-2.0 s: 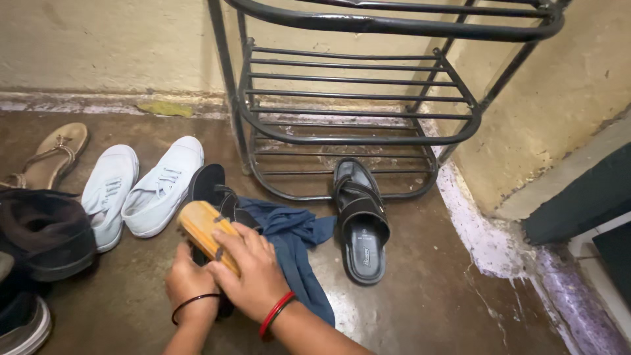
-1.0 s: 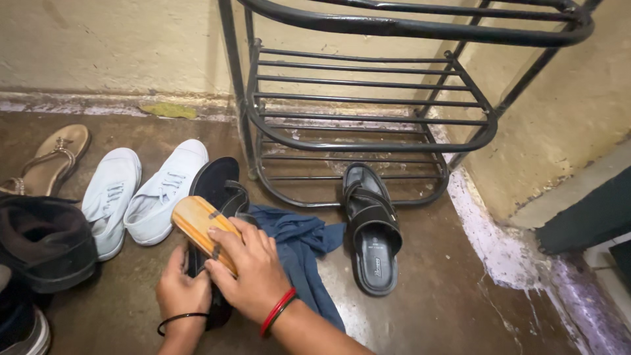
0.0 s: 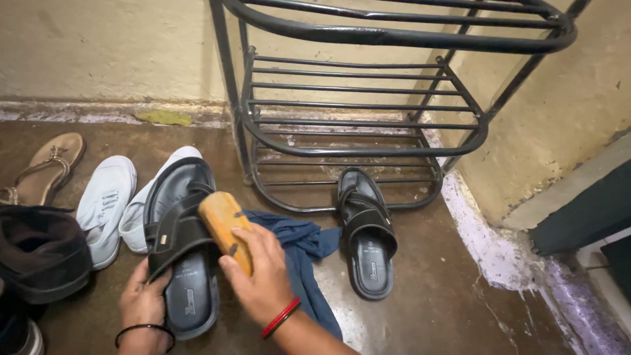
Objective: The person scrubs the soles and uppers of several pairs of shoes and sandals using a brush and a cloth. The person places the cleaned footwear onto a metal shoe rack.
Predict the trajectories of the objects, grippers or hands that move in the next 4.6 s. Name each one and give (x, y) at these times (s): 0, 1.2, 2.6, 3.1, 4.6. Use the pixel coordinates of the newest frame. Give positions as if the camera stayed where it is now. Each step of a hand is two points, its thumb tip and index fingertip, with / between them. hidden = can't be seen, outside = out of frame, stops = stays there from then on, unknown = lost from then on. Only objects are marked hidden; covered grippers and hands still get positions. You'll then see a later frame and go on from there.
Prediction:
black leather sandal: (183, 247) (197, 269) (204, 266) (206, 265) (225, 272)
wooden shoe brush: (230, 233) (239, 231) (225, 236) (233, 228) (227, 254)
left hand: (168, 269)/(162, 253) (170, 297)/(169, 269) (177, 286)/(178, 244) (176, 290)/(179, 248) (236, 287)/(229, 247)
right hand: (227, 259)/(239, 230) (242, 257)/(245, 228) (229, 264)/(227, 234) (234, 256)/(237, 227) (236, 256)/(232, 234)

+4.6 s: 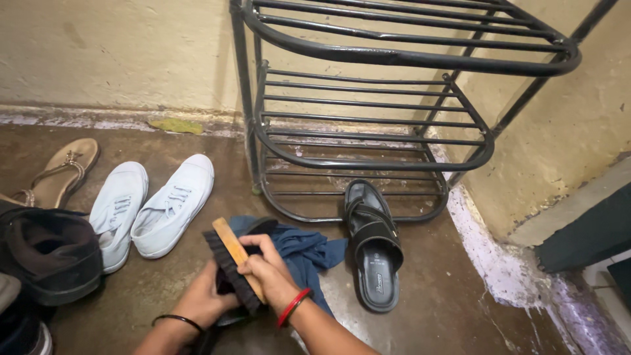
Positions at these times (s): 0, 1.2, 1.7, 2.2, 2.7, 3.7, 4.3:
black leather sandal: (233, 281) (219, 275) (210, 302) (210, 278) (218, 265) (208, 242) (176, 247)
wooden shoe brush: (237, 263) (264, 238) (223, 273) (240, 226) (262, 209) (243, 203) (196, 212)
left hand: (243, 297)/(237, 256) (198, 284)/(206, 251) (204, 271)/(200, 253) (204, 251)/(200, 235) (203, 245)/(201, 229) (198, 226)/(183, 215) (164, 241)/(155, 215)
right hand: (245, 265)/(242, 244) (261, 251)/(274, 227) (228, 278)/(229, 249) (239, 251)/(254, 218) (256, 229)/(272, 200) (240, 224)/(253, 190) (197, 243)/(210, 200)

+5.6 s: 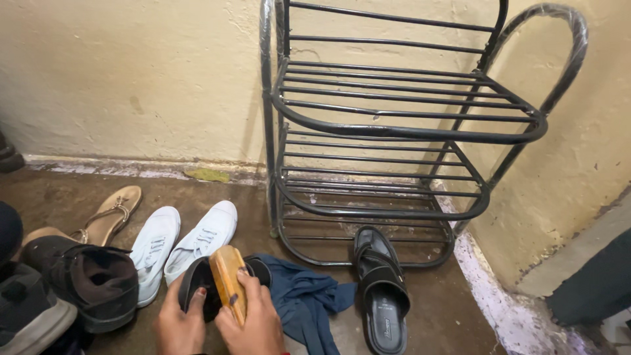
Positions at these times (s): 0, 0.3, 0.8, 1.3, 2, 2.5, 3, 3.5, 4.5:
black leather sandal: (219, 286) (223, 278) (217, 278) (218, 283) (211, 282) (213, 280) (210, 283) (212, 284) (220, 301)
wooden shoe brush: (231, 284) (222, 291) (244, 284) (254, 277) (228, 281) (223, 280) (225, 284) (235, 283) (234, 293)
left hand: (202, 289)/(185, 271) (199, 283)/(180, 265) (200, 277)/(184, 262) (201, 289)/(193, 270) (179, 300)/(175, 278) (178, 301)/(181, 275) (173, 305)/(170, 282) (174, 305)/(171, 283) (216, 292)/(216, 270)
right hand: (224, 310)/(242, 272) (219, 321)/(232, 278) (236, 307)/(254, 275) (245, 288)/(262, 269) (225, 307)/(237, 277) (221, 304)/(232, 275) (226, 308)/(235, 278) (234, 307)/(248, 277) (242, 301)/(242, 280)

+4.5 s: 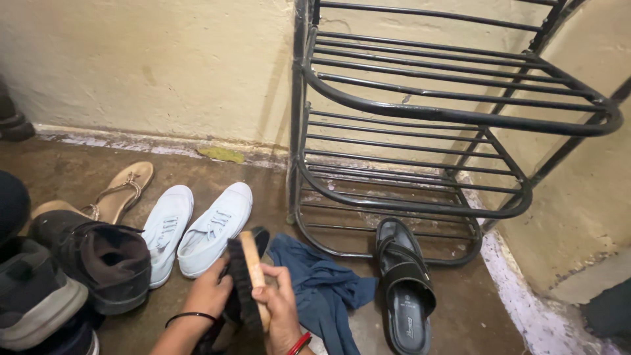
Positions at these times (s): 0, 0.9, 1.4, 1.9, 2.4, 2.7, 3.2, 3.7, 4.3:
black leather sandal: (233, 286) (257, 298) (259, 280) (267, 257) (253, 256) (258, 251) (248, 267) (215, 250) (244, 250)
wooden shoe brush: (250, 281) (280, 263) (294, 235) (297, 228) (274, 224) (285, 216) (291, 247) (260, 255) (239, 249)
left hand: (230, 276)/(230, 254) (238, 301)/(239, 292) (236, 284)/(236, 259) (264, 269)/(256, 230) (257, 238)/(244, 213) (256, 245)/(248, 224) (243, 262)/(242, 236) (199, 212)/(184, 199) (200, 219)/(203, 210)
right hand: (259, 290)/(259, 268) (278, 284)/(286, 255) (290, 256)/(304, 230) (311, 234)/(303, 222) (281, 258)/(281, 220) (286, 235)/(289, 208) (300, 259)/(300, 241) (255, 278)/(272, 249) (241, 278)/(255, 242)

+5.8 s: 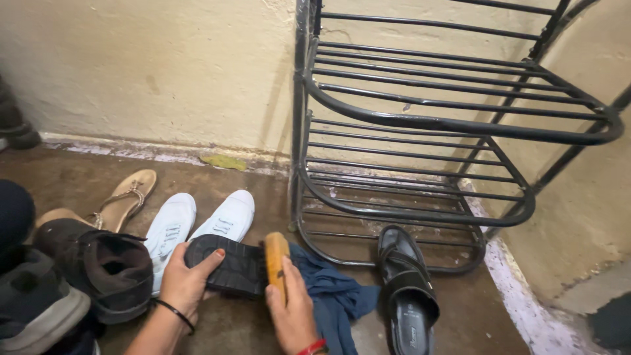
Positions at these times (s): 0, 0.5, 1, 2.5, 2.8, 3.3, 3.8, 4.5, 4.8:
black leather sandal: (240, 266) (233, 256) (240, 260) (248, 278) (255, 271) (258, 268) (255, 271) (262, 262) (256, 272)
wooden shoe brush: (277, 269) (300, 251) (327, 253) (288, 263) (241, 262) (243, 258) (272, 264) (244, 265) (287, 264)
left hand: (220, 254)/(207, 248) (186, 254)/(179, 248) (190, 262)/(185, 256) (219, 266)/(213, 259) (216, 253)/(216, 252) (211, 244)/(220, 240) (195, 257)/(211, 252) (208, 249)/(213, 245) (201, 265)/(214, 265)
right hand: (273, 290)/(288, 260) (296, 272)/(311, 244) (323, 264)/(337, 242) (280, 278)/(293, 248) (243, 291)/(254, 253) (242, 293)/(255, 254) (265, 287)/(279, 255) (243, 300)/(257, 260) (277, 295)/(288, 259)

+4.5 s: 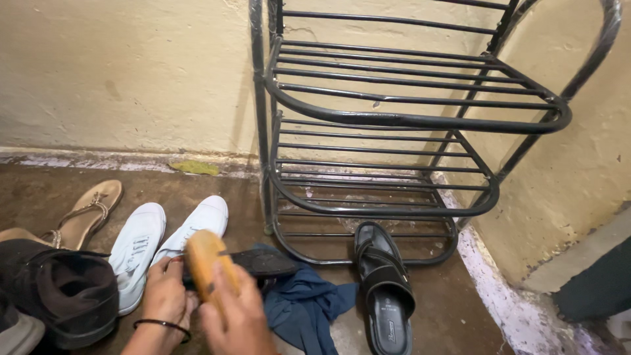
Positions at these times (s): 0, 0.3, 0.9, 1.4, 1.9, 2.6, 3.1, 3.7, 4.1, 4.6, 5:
black leather sandal: (235, 268) (229, 278) (229, 280) (234, 273) (228, 277) (229, 269) (225, 277) (213, 273) (203, 262) (210, 266) (220, 268)
wooden shoe brush: (212, 273) (258, 269) (262, 255) (216, 265) (253, 254) (224, 259) (273, 262) (239, 244) (269, 262) (260, 252) (225, 255)
left hand: (176, 260)/(182, 254) (169, 276)/(184, 275) (183, 269)/(190, 276) (192, 269)/(185, 272) (207, 286)/(190, 263) (204, 277)/(182, 271) (207, 278)/(180, 282) (193, 277)/(170, 286) (175, 286)/(170, 299) (190, 295)/(183, 305) (200, 294)/(190, 302)
right hand: (213, 310)/(225, 267) (250, 301)/(260, 263) (256, 281)/(264, 245) (218, 292)/(225, 255) (244, 276)/(255, 245) (226, 290)/(232, 254) (269, 282)/(282, 253) (237, 277)/(247, 242) (264, 269)/(278, 247) (251, 275)/(268, 243) (226, 291)/(239, 250)

